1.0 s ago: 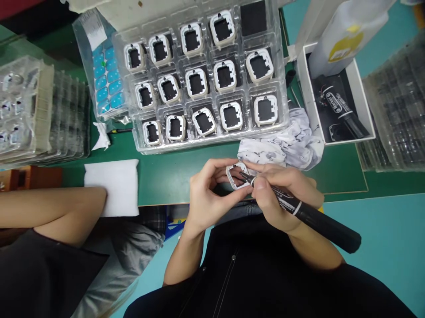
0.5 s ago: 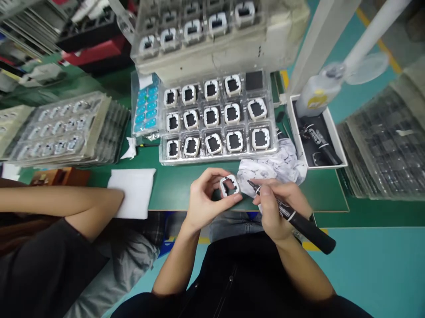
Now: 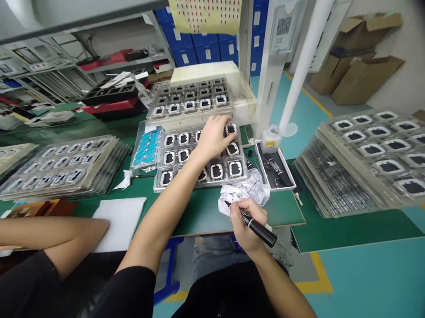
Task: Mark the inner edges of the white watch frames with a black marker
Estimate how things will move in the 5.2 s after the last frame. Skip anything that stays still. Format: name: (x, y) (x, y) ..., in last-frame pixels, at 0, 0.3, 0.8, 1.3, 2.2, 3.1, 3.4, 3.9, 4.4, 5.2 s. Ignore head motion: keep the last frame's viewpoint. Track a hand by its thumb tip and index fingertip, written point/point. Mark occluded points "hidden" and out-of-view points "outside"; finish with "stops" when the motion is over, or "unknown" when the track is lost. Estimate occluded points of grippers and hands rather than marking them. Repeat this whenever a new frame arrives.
black marker: (254, 225) (252, 224) (239, 209) (242, 211) (246, 229) (248, 227) (246, 224) stops
white watch frame: (230, 129) (219, 125) (219, 125) (219, 125) (233, 89) (224, 74) (212, 71) (206, 73) stops
clear plastic tray of watch frames: (199, 156) (199, 156) (199, 156) (199, 156) (182, 123) (198, 91) (194, 90) (193, 90) (194, 90) (173, 102)
left hand: (202, 133)/(200, 120) (186, 154)/(182, 150) (165, 182)/(173, 183) (163, 184)/(172, 183) (110, 149)/(107, 161) (165, 107)/(172, 108) (165, 103)/(170, 105) (161, 107)/(164, 104) (130, 101)/(122, 101) (129, 123)/(127, 126)
right hand: (201, 201)/(202, 214) (201, 203)/(202, 214) (201, 204)/(208, 207) (200, 201)/(205, 207) (198, 203)/(199, 217) (200, 203)/(200, 216) stops

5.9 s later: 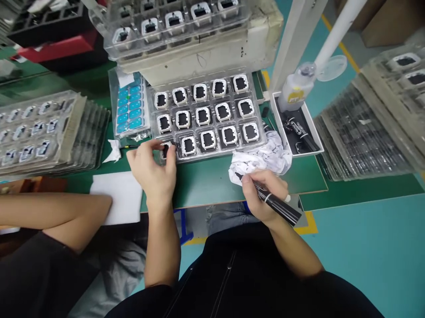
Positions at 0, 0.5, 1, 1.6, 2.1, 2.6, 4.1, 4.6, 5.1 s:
black marker: (271, 200) (277, 189) (285, 190) (263, 193) (232, 202) (232, 203) (229, 197) (231, 201) (233, 205)
white watch frame: (167, 150) (165, 152) (191, 182) (218, 179) (209, 176) (210, 177) (211, 181) stops
left hand: (138, 145)/(133, 148) (137, 143)/(132, 141) (163, 165)/(156, 167) (201, 191)/(195, 174) (193, 186)/(184, 170) (192, 187)/(187, 173) (196, 189)/(190, 175) (195, 189)/(189, 175) (198, 191)/(188, 176)
right hand: (211, 174)/(214, 184) (212, 164)/(217, 176) (215, 165)/(220, 173) (219, 173)/(223, 168) (189, 196)/(188, 191) (192, 189)/(195, 192) (195, 182)/(190, 186) unknown

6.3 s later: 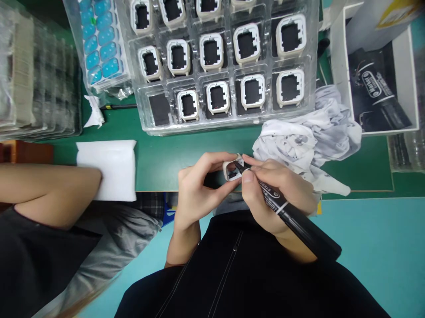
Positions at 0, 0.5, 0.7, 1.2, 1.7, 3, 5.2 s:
black marker: (289, 213) (288, 212) (295, 214) (311, 217) (353, 218) (313, 229) (298, 232)
white watch frame: (233, 169) (233, 169) (233, 168) (230, 164) (170, 105) (156, 110) (156, 110)
white watch frame: (188, 104) (188, 104) (188, 104) (188, 104) (188, 104) (241, 166) (238, 174)
left hand: (218, 181)/(203, 157) (214, 181)/(204, 159) (219, 187)/(202, 155) (210, 187)/(193, 147) (137, 112)/(121, 84) (219, 183)/(207, 156) (216, 183)/(208, 162)
right hand: (210, 172)/(209, 179) (212, 170)/(210, 185) (212, 172)/(214, 186) (218, 175)/(231, 175) (260, 186)/(266, 178) (224, 187)/(237, 187) (211, 182)/(220, 202)

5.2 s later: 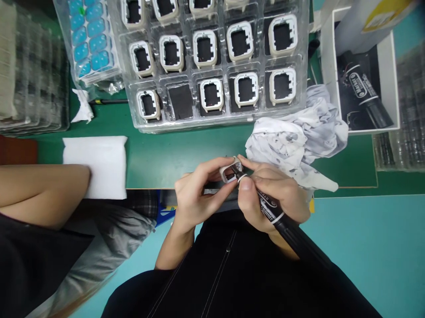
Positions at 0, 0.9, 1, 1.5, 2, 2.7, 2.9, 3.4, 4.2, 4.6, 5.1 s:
black marker: (286, 225) (290, 219) (291, 219) (290, 218) (296, 226) (278, 220) (276, 219) (282, 220) (299, 217) (296, 220) (300, 222)
white watch frame: (230, 170) (231, 170) (231, 170) (232, 169) (231, 168) (234, 169) (235, 169) (235, 168) (198, 99) (185, 98) (185, 98)
white watch frame: (211, 95) (211, 95) (211, 95) (211, 95) (211, 95) (211, 95) (211, 95) (211, 95) (211, 95) (231, 98) (217, 109)
left hand: (209, 180)/(201, 158) (220, 195)/(201, 156) (221, 195)/(201, 156) (216, 192)/(199, 155) (214, 194)/(199, 158) (220, 187)/(203, 157) (219, 184)/(203, 156) (220, 189)/(202, 155) (152, 105)/(146, 80) (184, 106)/(175, 82) (182, 131)/(151, 97)
right hand: (204, 178)/(212, 198) (211, 179)/(225, 194) (210, 177)/(224, 192) (213, 177)/(225, 189) (214, 186)/(223, 199) (206, 178)/(210, 192) (205, 177)/(209, 190) (209, 178)/(217, 189) (216, 179)/(226, 184) stops

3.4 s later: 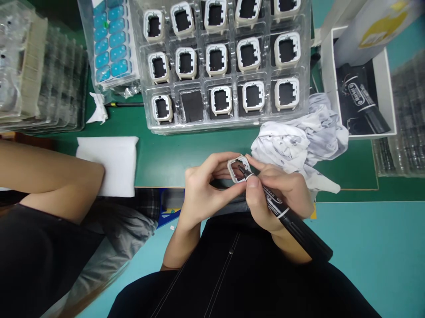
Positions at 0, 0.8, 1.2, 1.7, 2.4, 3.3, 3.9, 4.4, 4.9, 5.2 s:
black marker: (286, 216) (301, 214) (299, 218) (302, 219) (301, 206) (292, 206) (290, 207) stops
white watch frame: (239, 169) (205, 104) (193, 104) stops
white watch frame: (221, 100) (221, 100) (236, 104) (227, 113) (244, 155) (245, 162) stops
left hand: (225, 189)/(208, 157) (163, 109)/(158, 87) (191, 111)/(184, 89) (192, 133)/(166, 102) (218, 169)/(210, 143) (217, 169)/(216, 152) stops
right hand: (215, 177)/(224, 187) (222, 179)/(232, 182) (220, 178)/(230, 183) (221, 178)/(232, 185) (223, 174)/(235, 177) (218, 169)/(228, 173) (217, 169)/(226, 173) (218, 166)/(222, 172) (220, 166)/(223, 171) (219, 169)/(225, 176)

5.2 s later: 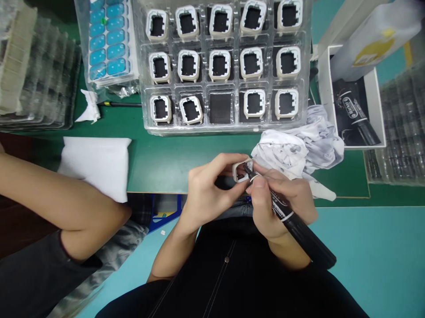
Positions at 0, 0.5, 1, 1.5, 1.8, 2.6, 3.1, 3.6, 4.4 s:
black marker: (290, 219) (285, 217) (290, 217) (299, 214) (300, 213) (293, 217) (300, 218) (330, 224) (329, 230)
white watch frame: (242, 170) (243, 170) (243, 171) (244, 174) (244, 174) (244, 174) (244, 174) (234, 134) hidden
left hand: (216, 177)/(215, 158) (218, 176)/(215, 158) (219, 177)/(215, 159) (216, 177)/(218, 161) (222, 185)/(216, 159) (218, 181)/(215, 160) (223, 186)/(214, 158) (207, 148)/(198, 106) (216, 110)/(224, 90)
right hand: (220, 176)/(227, 184) (217, 176)/(222, 179) (220, 174)/(227, 181) (222, 173)/(231, 182) (223, 174)/(233, 185) (223, 172)/(227, 183) (225, 178)/(234, 187) (254, 178)/(262, 188) (247, 179)/(259, 191)

